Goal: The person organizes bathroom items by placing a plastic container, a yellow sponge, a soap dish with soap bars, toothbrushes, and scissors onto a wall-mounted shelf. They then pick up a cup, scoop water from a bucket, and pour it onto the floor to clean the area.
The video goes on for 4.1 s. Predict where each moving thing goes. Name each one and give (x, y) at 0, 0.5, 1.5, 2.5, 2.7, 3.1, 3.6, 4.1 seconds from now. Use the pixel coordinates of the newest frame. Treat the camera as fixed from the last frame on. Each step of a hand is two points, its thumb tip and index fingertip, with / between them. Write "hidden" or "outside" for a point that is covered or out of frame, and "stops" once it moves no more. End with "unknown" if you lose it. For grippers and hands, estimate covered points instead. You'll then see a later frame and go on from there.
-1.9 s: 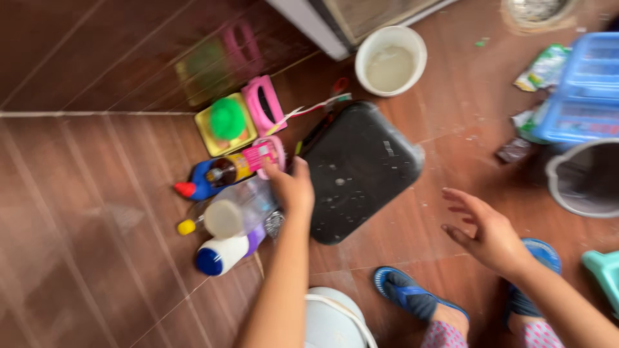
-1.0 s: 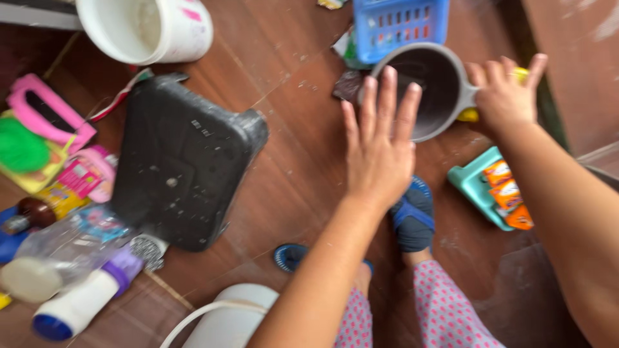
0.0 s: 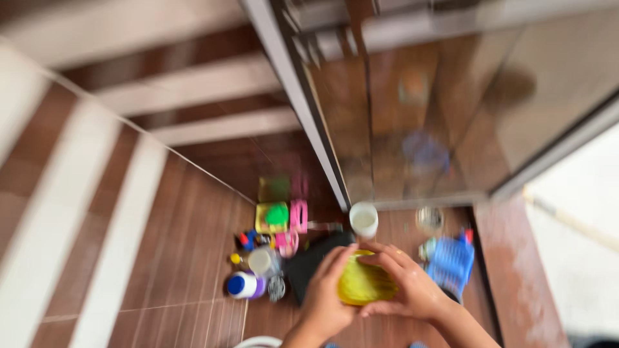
yellow plastic soap case: (366, 279) outside hidden hidden hidden hidden hidden hidden
left hand: (367, 304)/(354, 246) outside unknown

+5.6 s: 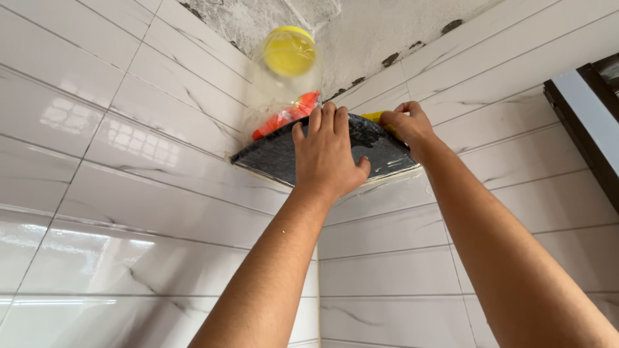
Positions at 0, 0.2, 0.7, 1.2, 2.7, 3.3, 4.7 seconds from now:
yellow plastic soap case: (377, 119) (381, 117) (323, 152) stops
left hand: (362, 161)/(341, 109) (364, 163)/(343, 110) (376, 191)/(352, 126) outside unknown
right hand: (381, 119)/(394, 114) (376, 120)/(392, 114) (452, 107)/(448, 113) unknown

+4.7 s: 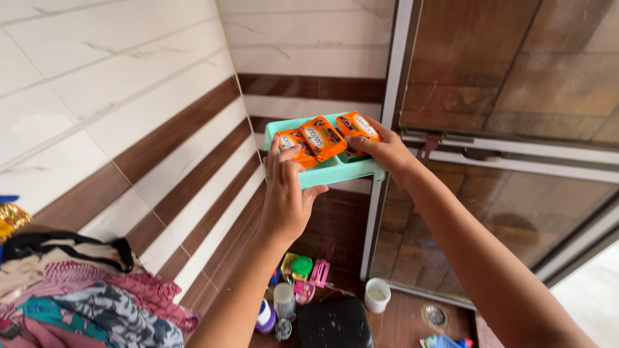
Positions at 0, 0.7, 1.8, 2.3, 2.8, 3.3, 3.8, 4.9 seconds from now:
teal soap tray: (324, 153) (254, 11) outside outside outside outside outside outside
orange wrapped soap bar: (358, 130) outside outside outside outside stops
orange wrapped soap bar: (322, 138) outside outside outside outside outside hidden outside
orange wrapped soap bar: (295, 148) outside hidden hidden hidden hidden hidden hidden
left hand: (329, 185)/(302, 166) (232, 25)/outside outside outside outside outside outside outside
right hand: (350, 137)/(354, 118) outside outside outside outside outside outside outside

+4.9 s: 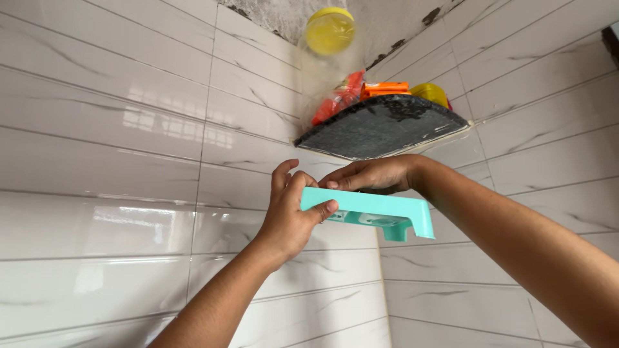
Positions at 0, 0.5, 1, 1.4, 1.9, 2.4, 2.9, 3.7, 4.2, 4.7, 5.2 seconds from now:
teal soap tray: (366, 212) (357, 211) (350, 214) (345, 217) (342, 214) (355, 211) (366, 208) (348, 205) (351, 201) (383, 298) outside
orange wrapped soap bar: hidden (349, 147) (399, 71) (392, 76) (388, 82) (388, 82) (388, 82) (388, 82) (388, 82) hidden hidden
green soap packet: hidden hidden hidden hidden hidden hidden (386, 187) (395, 65) (390, 66) hidden hidden
left hand: (336, 199)/(318, 193) (330, 202)/(312, 196) (323, 207)/(305, 199) (321, 209)/(303, 200) (318, 205)/(300, 199) (322, 206)/(304, 198) (324, 203)/(306, 194) (323, 203)/(305, 198) (332, 200)/(314, 195) (369, 339)/(344, 323) unknown
right hand: (330, 184)/(319, 192) (360, 151)/(345, 139) (398, 68)/(405, 65) (407, 69)/(405, 72) (386, 81)/(384, 63) (364, 199)/(342, 197) (399, 194)/(370, 186) (418, 67)/(395, 56) (422, 76)/(389, 55) (510, 260)/(489, 240) unknown

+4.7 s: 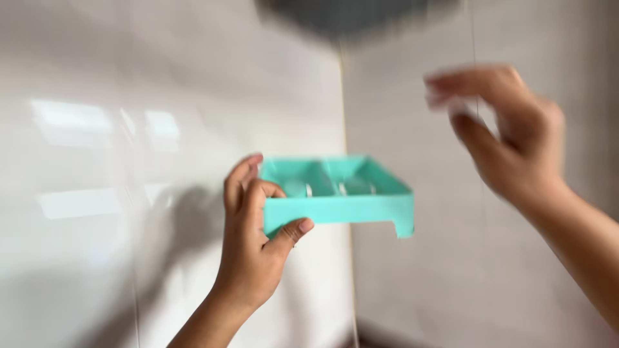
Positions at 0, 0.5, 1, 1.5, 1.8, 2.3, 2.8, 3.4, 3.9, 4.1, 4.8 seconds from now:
teal soap tray: (335, 194) outside outside outside outside outside hidden outside stops
left hand: (311, 218)/(284, 205) outside unknown
right hand: (467, 126)/(450, 102) outside unknown

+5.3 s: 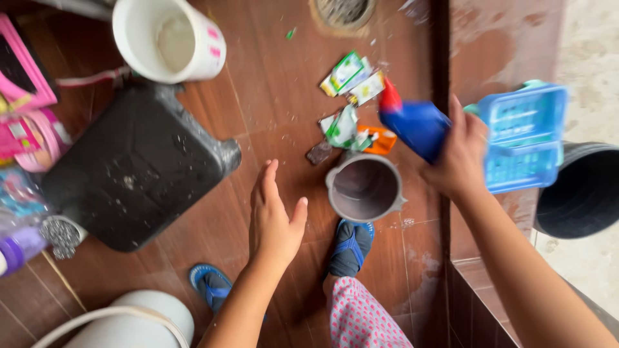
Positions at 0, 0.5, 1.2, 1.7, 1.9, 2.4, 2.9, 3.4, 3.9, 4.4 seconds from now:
blue cleaner bottle with red cap: (418, 126) (536, 169) (509, 166) (509, 166) (509, 166) (509, 166) (509, 166) hidden hidden hidden
grey plastic mug: (365, 188) (365, 188) (358, 187) (401, 226) (403, 247) (403, 247) (403, 247) hidden hidden hidden
black plastic stool: (135, 169) (135, 169) (135, 169) (135, 169) (135, 169) (135, 169) (103, 178) (218, 246) (234, 229) (234, 229)
small brown scrubbing stone: (319, 152) (319, 152) (319, 152) (319, 152) (319, 152) (319, 152) (319, 152) (352, 148) (183, 106) (98, 83)
left hand: (303, 199)/(273, 158) (323, 207)/(300, 160) (252, 234)/(224, 194) (209, 258)/(176, 226) (178, 271)/(138, 243) (84, 273)/(25, 241) (93, 197)/(19, 131) (172, 280)/(140, 213) (101, 186)/(106, 163) (10, 135)/(24, 130)
right hand: (429, 163)/(461, 102) (564, 189)/(569, 158) (370, 175)/(367, 148) (425, 216)/(412, 193) (406, 218)/(394, 187) (162, 224)/(120, 179) (217, 223)/(191, 195) (324, 168)/(321, 157) (67, 206)/(41, 183) (134, 208)/(130, 168)

